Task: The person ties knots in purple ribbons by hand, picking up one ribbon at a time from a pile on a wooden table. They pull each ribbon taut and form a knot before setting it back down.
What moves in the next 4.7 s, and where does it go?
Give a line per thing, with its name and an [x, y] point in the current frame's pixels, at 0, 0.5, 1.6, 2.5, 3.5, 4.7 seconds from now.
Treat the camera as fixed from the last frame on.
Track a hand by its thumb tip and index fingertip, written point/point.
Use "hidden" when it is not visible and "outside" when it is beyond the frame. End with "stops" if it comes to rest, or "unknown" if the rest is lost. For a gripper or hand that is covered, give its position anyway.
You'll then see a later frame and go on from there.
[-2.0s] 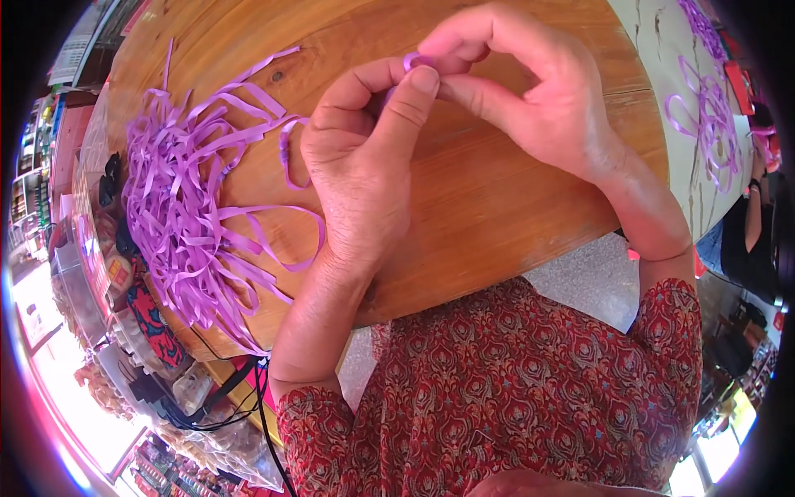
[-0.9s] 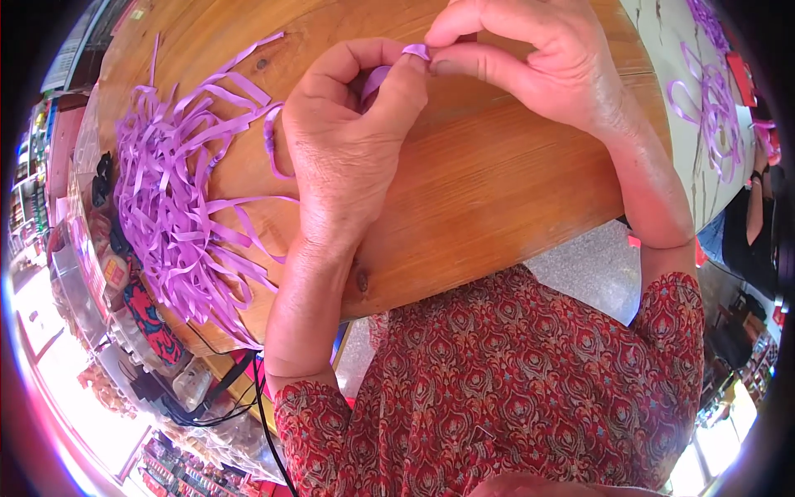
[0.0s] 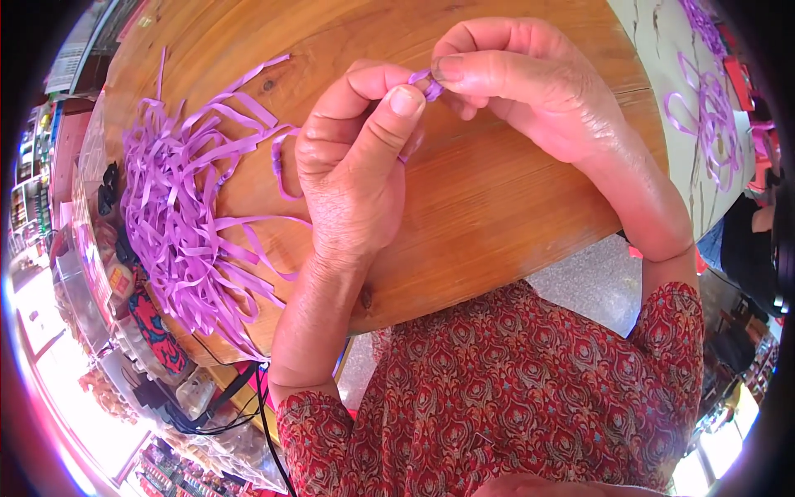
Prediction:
purple ribbon: [425, 82] [422, 74] [422, 72] [424, 85] [430, 84] [416, 60]
left hand: [398, 95]/[411, 75] [410, 91]/[416, 79] [416, 88]/[416, 74] [395, 92]/[418, 77] [425, 97]/[429, 87] [387, 81]/[390, 75]
right hand: [446, 72]/[438, 81] [449, 61]/[438, 65] [445, 64]/[440, 73] [451, 66]/[440, 68] [479, 85]/[483, 76] [455, 77]/[444, 12]

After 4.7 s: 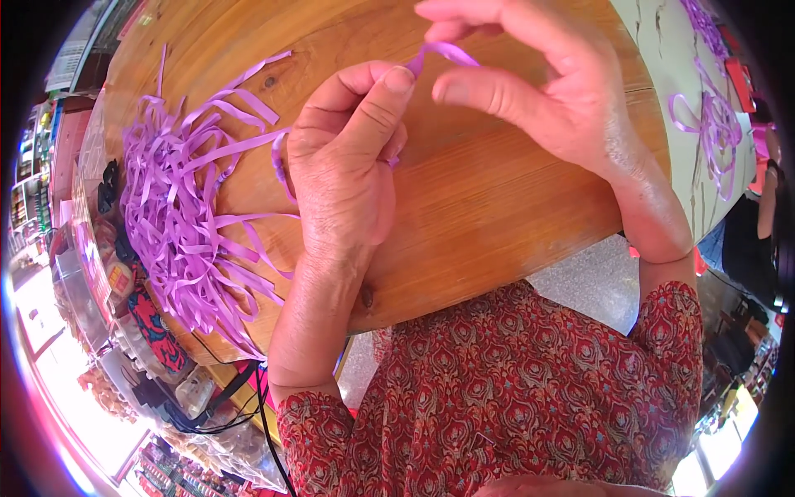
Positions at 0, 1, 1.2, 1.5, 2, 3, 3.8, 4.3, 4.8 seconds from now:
purple ribbon: [422, 56] [437, 87] [415, 48] [423, 38] [427, 30] [401, 61] [416, 81] [439, 86] [411, 75]
left hand: [393, 77]/[396, 70] [401, 74]/[391, 60] [405, 76]/[388, 56] [412, 76]/[404, 68] [403, 73]/[397, 63] [417, 88]/[412, 68] [422, 85]/[427, 82] [433, 97]/[441, 90] [425, 84]/[419, 75]
right hand: [463, 73]/[452, 7] [474, 104]/[455, 104] [508, 55]/[429, 50] [511, 20]/[436, 19] outside/[447, 6] [453, 81]/[417, 41] [445, 56]/[421, 61] [479, 86]/[459, 42] [469, 102]/[472, 83]

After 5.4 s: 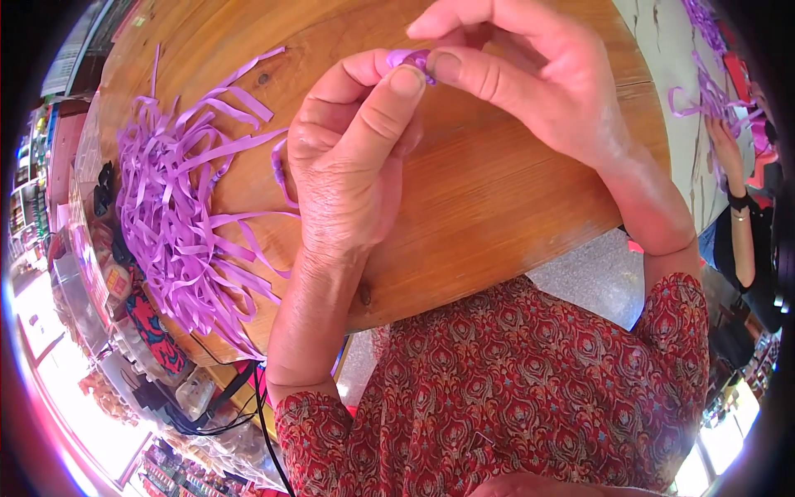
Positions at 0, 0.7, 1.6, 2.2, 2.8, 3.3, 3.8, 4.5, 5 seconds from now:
purple ribbon: [411, 58] [431, 67] [431, 71] [376, 89] [373, 95] [376, 93] [379, 85] [371, 80] [371, 91]
left hand: [403, 73]/[411, 59] [418, 85]/[422, 56] [399, 82]/[392, 81] [338, 88]/[341, 97] [339, 86]/[345, 100] [347, 88]/[346, 96] [350, 82]/[352, 83] [332, 81]/[343, 91] [338, 82]/[344, 85]
right hand: [479, 88]/[467, 66] [478, 79]/[482, 77] [493, 86]/[481, 50] [430, 99]/[458, 85] [418, 117]/[440, 97] [417, 111]/[441, 88] [430, 97]/[450, 82] [430, 95]/[451, 86] [433, 119]/[447, 107]

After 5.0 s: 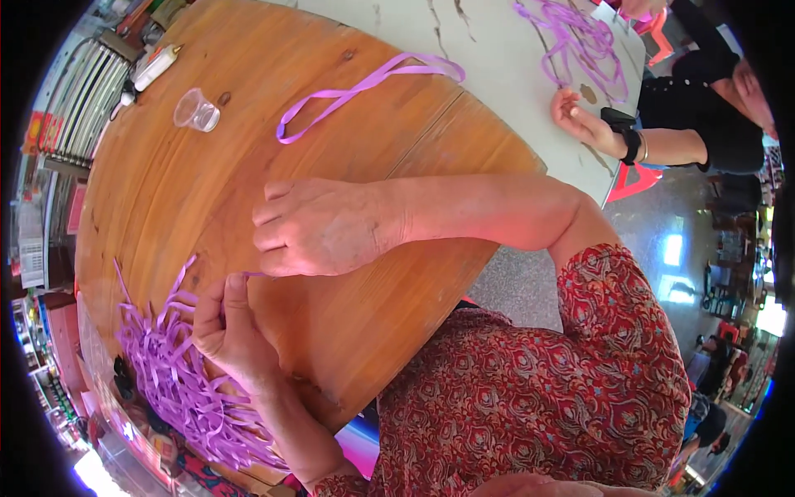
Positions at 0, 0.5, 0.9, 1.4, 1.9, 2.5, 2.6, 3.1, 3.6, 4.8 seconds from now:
purple ribbon: [251, 275] [239, 270] [262, 292] stops
purple ribbon: [366, 84] [366, 84] [380, 75] [303, 255] [316, 321] [266, 318] [275, 306] [269, 299] [304, 379] [352, 418]
left hand: [230, 279]/[234, 279] [236, 274]/[232, 270] [235, 273]/[214, 257] [232, 264]/[214, 235] [243, 308]/[258, 277] [159, 401]/[183, 405] [180, 398]/[197, 392] [205, 392]/[192, 369] [272, 396]/[222, 357] [313, 429]/[324, 413]
right hand: [292, 275]/[296, 260] [277, 244]/[274, 222] [305, 121]/[312, 113] [249, 226]/[235, 219] [232, 271]/[216, 260] [396, 182]/[371, 180] [413, 164]/[386, 150] [442, 148]/[415, 124] [344, 357]/[287, 351] [349, 416]/[317, 409]

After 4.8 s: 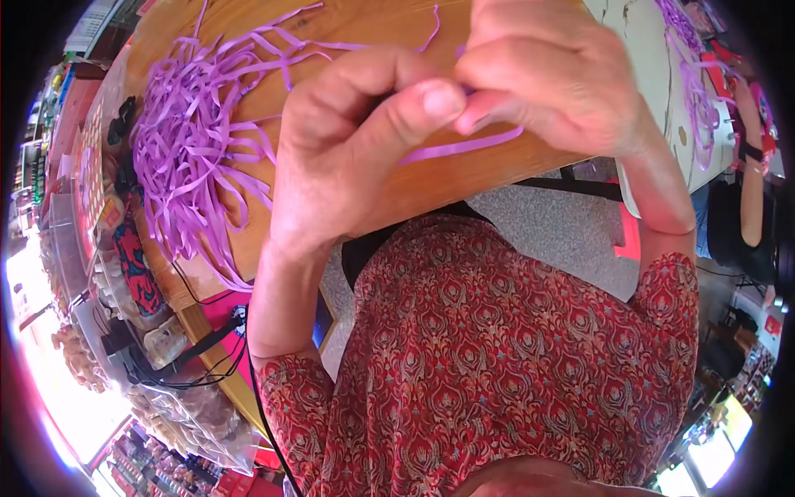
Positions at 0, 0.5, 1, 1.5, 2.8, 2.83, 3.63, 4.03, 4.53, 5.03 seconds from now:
purple ribbon: [466, 147] [527, 119] [506, 134] [479, 108] [346, 133] [352, 126] [354, 63] [357, 54] [391, 87] [393, 163]
left hand: [462, 87]/[471, 95] [520, 148]/[524, 185] [489, 153]/[485, 116] [467, 170]/[478, 145] unknown
right hand: [489, 121]/[485, 72] [534, 197]/[542, 155] [512, 151]/[509, 111] [495, 170]/[501, 152] [362, 169]/[326, 144] [372, 169]/[339, 151] [633, 86]/[628, 85] [665, 82]/[656, 67] [626, 48]/[621, 37] [421, 105]/[390, 78]

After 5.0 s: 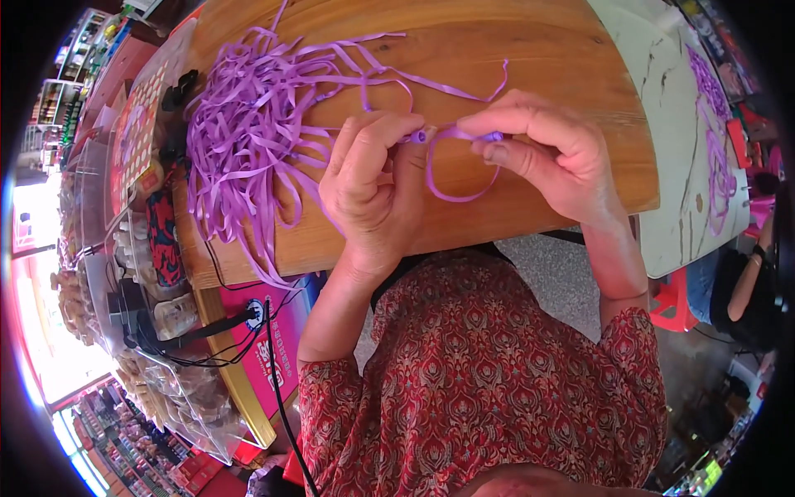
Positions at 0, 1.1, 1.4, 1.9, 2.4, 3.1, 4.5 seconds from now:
purple ribbon: [457, 199] [504, 217] [510, 206] [512, 205] [505, 202] [479, 161] [482, 127]
left hand: [418, 133]/[414, 124] [470, 143]/[484, 137] [482, 155]/[485, 134] [464, 160]/[464, 143] [458, 176]/[455, 150] [462, 178]/[457, 158] [491, 223]/[488, 207]
right hand: [486, 155]/[468, 129] [523, 145]/[519, 127] [521, 156]/[520, 134] [506, 172]/[496, 121] [494, 160]/[500, 129] [494, 165]/[490, 140] [500, 220]/[505, 190]

